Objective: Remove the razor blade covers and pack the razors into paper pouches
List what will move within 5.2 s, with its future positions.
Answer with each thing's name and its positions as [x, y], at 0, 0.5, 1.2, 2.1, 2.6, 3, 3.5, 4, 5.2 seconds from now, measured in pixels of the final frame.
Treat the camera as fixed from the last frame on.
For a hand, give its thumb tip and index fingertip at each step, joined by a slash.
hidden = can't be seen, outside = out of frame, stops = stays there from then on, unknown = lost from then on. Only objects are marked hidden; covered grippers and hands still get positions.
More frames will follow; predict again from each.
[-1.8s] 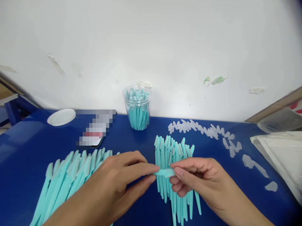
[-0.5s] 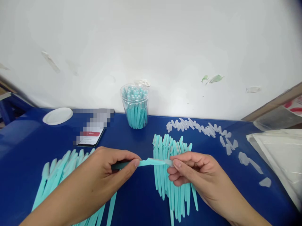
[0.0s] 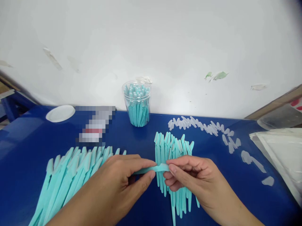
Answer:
turquoise eyebrow razor: [157, 157] [157, 157] [157, 157] [155, 162] [148, 156] [146, 155] [147, 160] [148, 160] [144, 164]
translucent blade cover: hidden hidden hidden [166, 124] [180, 142] [178, 159] [177, 161] [177, 162] [172, 164]
right hand: [168, 165]/[163, 168] [185, 153]/[180, 156] [175, 123]/[166, 120] [164, 126]/[164, 122] [188, 142]/[178, 139] [188, 157]/[180, 153] [185, 162]/[178, 154] [185, 162]/[177, 154] [181, 168]/[173, 160]

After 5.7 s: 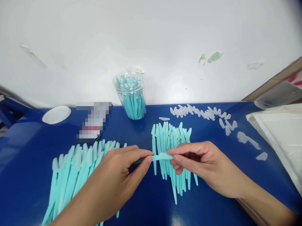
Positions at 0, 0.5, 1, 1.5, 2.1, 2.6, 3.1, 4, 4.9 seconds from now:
turquoise eyebrow razor: [149, 159] [96, 154] hidden hidden hidden hidden hidden hidden hidden
translucent blade cover: [166, 156] [108, 135] hidden hidden hidden hidden hidden hidden hidden
turquoise eyebrow razor: [154, 149] [154, 149] [154, 149] [147, 146] [138, 145] [151, 156] [102, 160] hidden hidden
translucent blade cover: [164, 119] [164, 119] [164, 119] [162, 118] [175, 143] [171, 151] [111, 142] hidden hidden
turquoise eyebrow razor: hidden hidden hidden [157, 153] [157, 153] [157, 153] [157, 153] [149, 155] [141, 144]
translucent blade cover: hidden hidden hidden hidden hidden hidden hidden [169, 111] [189, 140]
left hand: [151, 159]/[154, 163] [103, 159]/[97, 157] [145, 150]/[133, 158] [147, 145]/[143, 150] [134, 149]/[135, 149] [152, 156]/[152, 155] [98, 170]/[91, 168] [150, 151]/[146, 161] [135, 146]/[136, 150]
right hand: [175, 160]/[165, 150] [190, 133]/[184, 130] [195, 124]/[189, 123] [167, 120]/[165, 120] [183, 143]/[179, 144] [178, 153]/[175, 153] [193, 127]/[189, 128] [167, 114]/[168, 111] [189, 132]/[191, 150]

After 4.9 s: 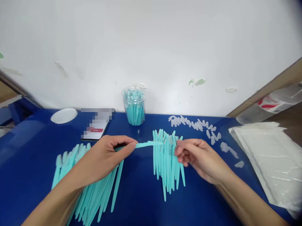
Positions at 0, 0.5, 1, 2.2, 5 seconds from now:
turquoise eyebrow razor: [140, 145] [137, 150] [141, 153] [146, 154] hidden
translucent blade cover: [178, 144] [206, 157] [198, 154] [174, 150] hidden
left hand: [135, 146]/[135, 151] [135, 152]/[134, 152] [138, 154]/[137, 155] [145, 158]/[146, 156] [153, 153]/[149, 158]
right hand: [178, 137]/[180, 152] [208, 159]/[206, 154] [196, 149]/[194, 146] [179, 148]/[178, 149] [168, 128]/[168, 122]

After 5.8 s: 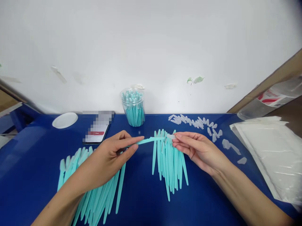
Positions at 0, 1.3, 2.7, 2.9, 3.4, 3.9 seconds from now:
turquoise eyebrow razor: [141, 143] [138, 153] hidden hidden hidden hidden
translucent blade cover: [171, 137] [152, 149] hidden hidden hidden hidden
turquoise eyebrow razor: [154, 153] [154, 153] [153, 153] [155, 153] [150, 144] [145, 141]
translucent blade cover: hidden hidden [173, 122] [174, 122] [177, 118] [170, 138]
left hand: [137, 147]/[144, 138] [136, 156]/[135, 156] [153, 154]/[149, 161] [153, 154]/[150, 164] [150, 149]/[149, 149] [144, 144]/[146, 138]
right hand: [176, 135]/[173, 135] [173, 145]/[168, 142] [172, 124]/[174, 120] [173, 125]/[174, 120] [173, 122]/[174, 123] [173, 135]/[171, 133]

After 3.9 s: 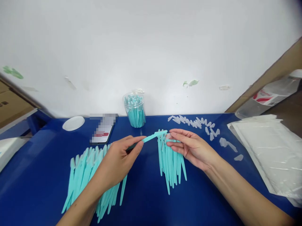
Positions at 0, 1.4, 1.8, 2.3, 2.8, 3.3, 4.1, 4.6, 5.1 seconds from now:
turquoise eyebrow razor: [146, 140] [144, 145] [142, 145] [146, 148] [152, 156] hidden hidden hidden hidden
translucent blade cover: [168, 136] [170, 136] [167, 138] [168, 140] [163, 149] hidden hidden hidden hidden
turquoise eyebrow razor: [160, 154] [160, 154] [160, 154] [160, 154] [160, 154] [160, 154] [159, 151] [146, 135] [142, 145]
translucent blade cover: [170, 118] [170, 118] [170, 118] [170, 118] [170, 118] [170, 118] [170, 119] [169, 131] [162, 142]
left hand: [144, 141]/[147, 137] [143, 148]/[145, 146] [140, 149]/[142, 151] [144, 150]/[143, 157] [151, 155]/[150, 164] [114, 168]/[109, 167] [158, 151]/[156, 160] [144, 141]/[143, 141] [138, 146]/[137, 149]
right hand: [171, 133]/[169, 131] [174, 134]/[173, 133] [172, 136]/[170, 136] [170, 138]/[169, 137] [167, 146]/[164, 142] [179, 131]/[177, 134] [167, 120]/[167, 115] [170, 132]/[165, 134] [171, 142]/[167, 144]

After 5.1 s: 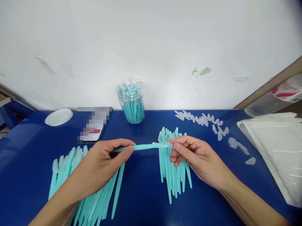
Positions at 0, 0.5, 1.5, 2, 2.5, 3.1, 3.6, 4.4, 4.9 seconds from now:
turquoise eyebrow razor: [140, 147] [150, 158] hidden hidden hidden hidden hidden hidden hidden
translucent blade cover: [165, 144] [167, 154] hidden hidden hidden hidden hidden hidden hidden
turquoise eyebrow razor: [161, 158] [161, 158] [161, 158] [161, 158] [161, 158] [157, 159] [148, 174] [155, 174] [157, 176]
translucent blade cover: hidden hidden [178, 113] [177, 113] [180, 114] [188, 127] [169, 132] [181, 126] [188, 121]
left hand: [135, 148]/[133, 150] [151, 161]/[151, 167] [137, 189]/[129, 176] [121, 217]/[101, 178] [162, 154]/[156, 160] [157, 156]/[152, 153] [137, 141]/[143, 136] [143, 163]/[145, 171] [157, 166]/[147, 169]
right hand: [176, 144]/[170, 146] [173, 153]/[167, 156] [177, 118]/[177, 116] [176, 120]/[177, 120] [183, 119]/[180, 116] [191, 124]/[191, 123] [176, 131]/[175, 133] [186, 125]/[184, 127] [193, 120]/[191, 122]

